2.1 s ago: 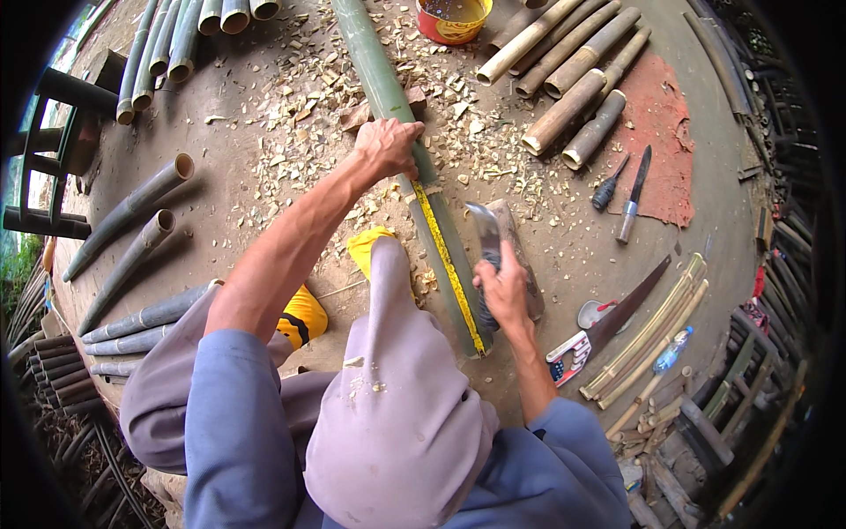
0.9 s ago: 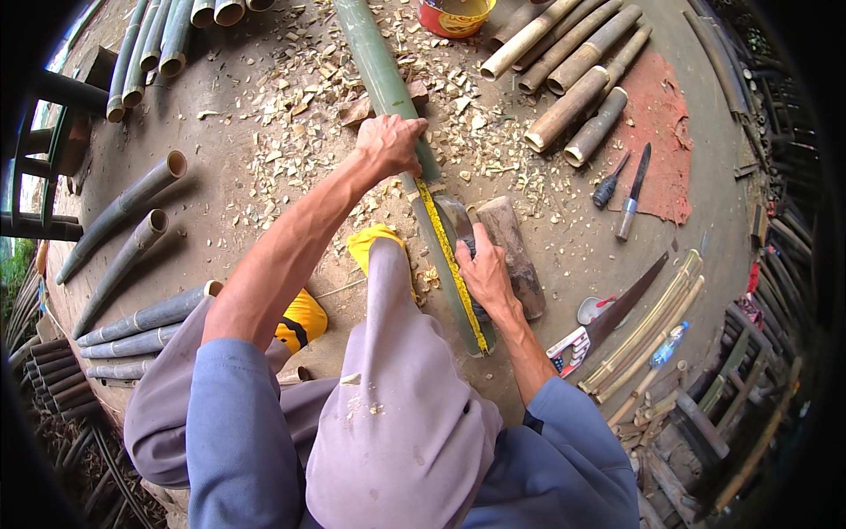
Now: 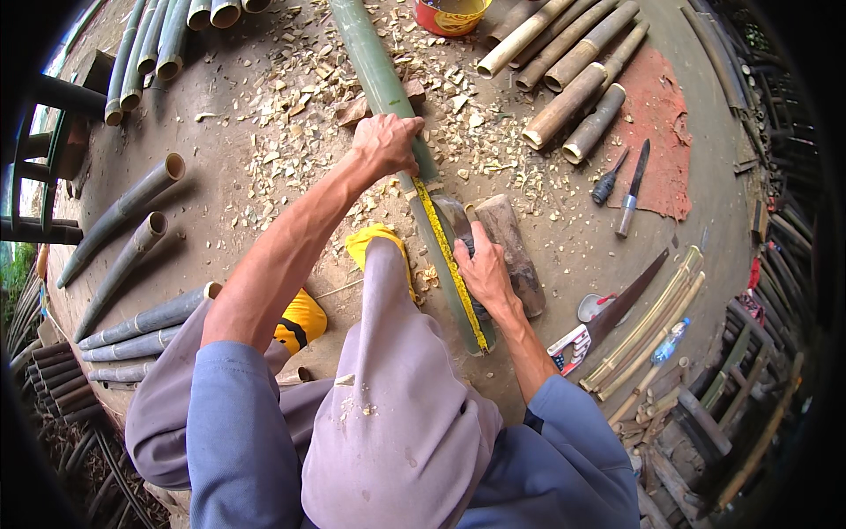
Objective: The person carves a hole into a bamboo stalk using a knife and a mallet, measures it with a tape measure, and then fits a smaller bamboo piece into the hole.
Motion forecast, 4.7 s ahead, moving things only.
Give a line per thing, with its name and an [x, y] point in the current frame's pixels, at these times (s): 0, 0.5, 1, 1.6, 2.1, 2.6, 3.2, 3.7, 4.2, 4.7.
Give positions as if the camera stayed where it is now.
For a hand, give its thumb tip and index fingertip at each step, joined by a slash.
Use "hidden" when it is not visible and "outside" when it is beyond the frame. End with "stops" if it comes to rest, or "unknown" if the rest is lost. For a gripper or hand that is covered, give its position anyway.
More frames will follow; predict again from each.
curved knife with dark handle: [465, 242] [465, 242] [465, 241] [464, 240] [464, 238] [465, 238] [463, 237] [468, 236] [464, 236] [552, 250]
right hand: [458, 241]/[469, 236] [459, 242]/[469, 235] [460, 240]/[469, 231] [457, 239]/[466, 232] [458, 237]/[468, 230] [457, 237]/[468, 227] [457, 237]/[469, 225] [458, 237]/[469, 227] [456, 236]/[466, 227] [539, 243]/[541, 243]

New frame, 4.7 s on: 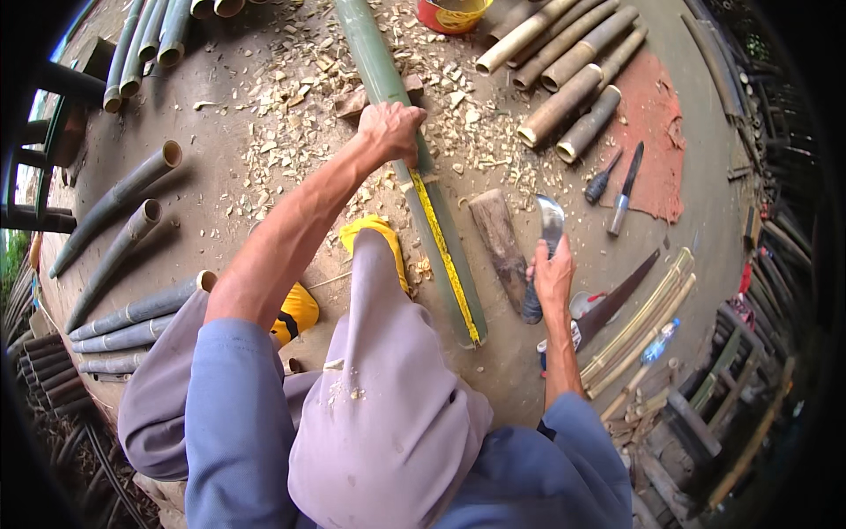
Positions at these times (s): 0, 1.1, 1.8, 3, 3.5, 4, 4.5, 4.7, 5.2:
long green bamboo stalk: [387, 90] [393, 90] [391, 90] [389, 75] [390, 75] [385, 72] [392, 76] [392, 77] [385, 74]
tape measure with yellow blade: [443, 249] [447, 250] [445, 251] [416, 156] [415, 159] [412, 152] [419, 166] [414, 163] [411, 175]
curved knife with dark handle: [549, 249] [464, 229] [462, 228] [476, 187] [415, 95] [410, 88] [459, 98] [544, 132] [597, 140]
left hand: [412, 162]/[415, 130] [412, 163]/[415, 131] [412, 163]/[415, 132] [377, 70]/[390, 40] [377, 69]/[385, 47] [376, 66]/[384, 46] [378, 65]/[382, 46] [374, 65]/[380, 46] [370, 65]/[380, 41]
right hand: [535, 241]/[537, 241] [456, 229]/[465, 224] [454, 228]/[465, 222] [469, 201]/[479, 199] [418, 110]/[427, 114] [410, 101]/[418, 104] [457, 111]/[461, 116] [544, 141]/[553, 133] [586, 151]/[614, 140]

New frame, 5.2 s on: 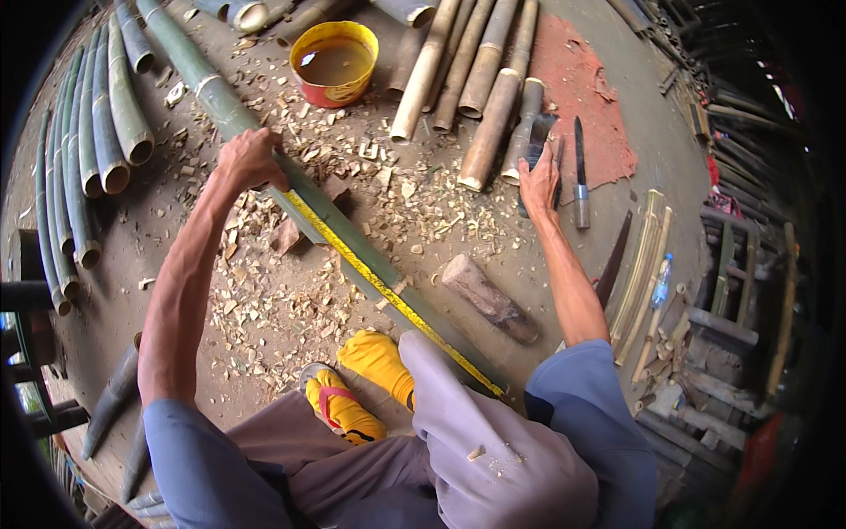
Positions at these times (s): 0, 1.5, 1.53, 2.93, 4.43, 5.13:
tape measure with yellow blade: [373, 280] [377, 281] [377, 281] [376, 276] [353, 259] [355, 266]
curved knife with dark handle: [534, 156] [531, 208] [531, 208] [531, 208] [531, 203] [529, 223]
right hand: [524, 163]/[547, 139] [441, 226]/[442, 217] [429, 234]/[428, 227] [394, 257]/[385, 264] [521, 232]/[529, 216] [526, 215]/[540, 199]

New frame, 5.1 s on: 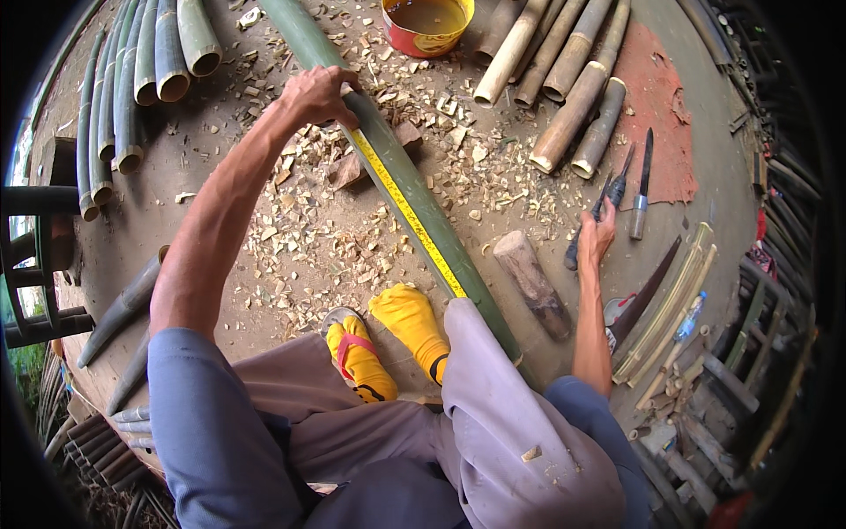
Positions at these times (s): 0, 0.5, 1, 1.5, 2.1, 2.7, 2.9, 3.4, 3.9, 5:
long green bamboo stalk: [375, 136] [374, 131] [373, 125] [372, 125] [372, 126] [371, 120] [368, 119] [374, 132] [376, 136] [392, 169]
tape measure with yellow blade: [410, 217] [409, 215] [409, 212] [408, 211] [411, 215] [412, 218] [411, 219] [429, 245] [422, 240] [393, 275]
curved knife with dark handle: [592, 218] [485, 218] [430, 207] [427, 206] [582, 152] [548, 90] [542, 91] [579, 133] [605, 171] [599, 194]
left hand: [351, 126]/[355, 91] [355, 125]/[357, 90] [355, 127]/[358, 90] [355, 127]/[358, 90] [353, 124]/[358, 88] [357, 128]/[360, 92] [355, 128]/[357, 93] [346, 126]/[350, 91] [345, 126]/[347, 92] [409, 271]/[394, 264]
right hand: [587, 210]/[604, 198] [479, 210]/[482, 208] [427, 201]/[435, 194] [422, 201]/[431, 196] [577, 165]/[593, 129] [537, 84]/[549, 69] [534, 84]/[544, 69] [562, 140]/[582, 125] [594, 167]/[606, 161] [570, 352]/[572, 338]

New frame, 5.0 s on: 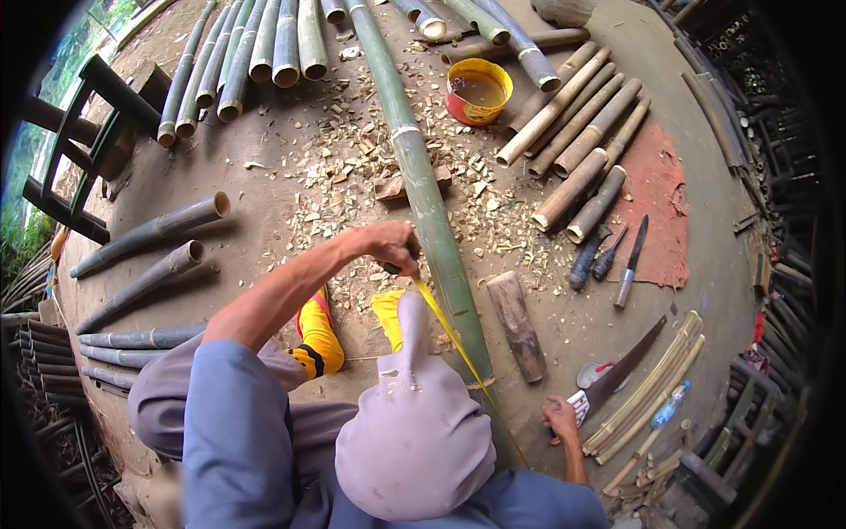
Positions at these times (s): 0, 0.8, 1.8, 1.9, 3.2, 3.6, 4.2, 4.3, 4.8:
long green bamboo stalk: [423, 192] [420, 190] [413, 157] [415, 159] [415, 156] [412, 158] [416, 159] [412, 159] [427, 192]
tape measure with yellow blade: [402, 264] [292, 245] [293, 251] [296, 250] [290, 256] stops
left hand: [414, 273]/[403, 268] [302, 225]/[307, 231] [305, 247]/[294, 249] [307, 249]/[294, 245] [432, 275]/[426, 276] [424, 260]/[418, 258] [456, 267]/[447, 262] [451, 277]/[443, 268] [452, 354]/[454, 346]
right hand: [541, 408]/[546, 398] [482, 441]/[504, 415] [456, 365]/[483, 344] [456, 364]/[485, 346] [452, 386]/[486, 358] [451, 384]/[485, 355] [456, 364]/[494, 327] [448, 357]/[488, 316] [472, 425]/[499, 393]

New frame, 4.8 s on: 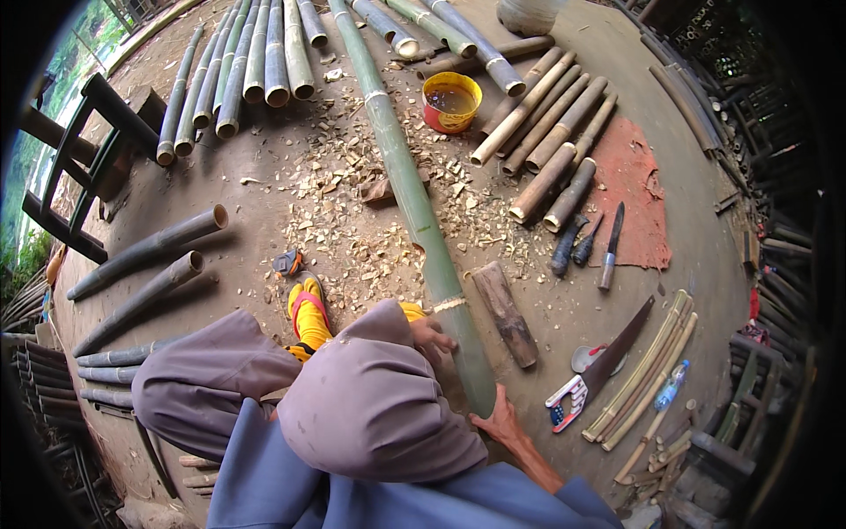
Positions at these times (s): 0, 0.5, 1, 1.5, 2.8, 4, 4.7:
long green bamboo stalk: [414, 198] [414, 196] [395, 174] [390, 171] [395, 177] [416, 152] [416, 152]
slim brown bamboo piece: [547, 123] [547, 123] [547, 123] [547, 123] [558, 131] [494, 143] [311, 108]
left hand: [447, 347]/[449, 342] [418, 275]/[415, 273] [407, 243]/[399, 240] [415, 244]/[402, 247] [417, 251]/[408, 252] [422, 196]/[420, 159] [342, 92]/[329, 92]
right hand: [472, 415]/[497, 383] [467, 407]/[490, 381] [461, 415]/[482, 389] [488, 367]/[496, 360] [527, 155]/[540, 162] [560, 274]/[575, 248] [608, 277]/[623, 265]

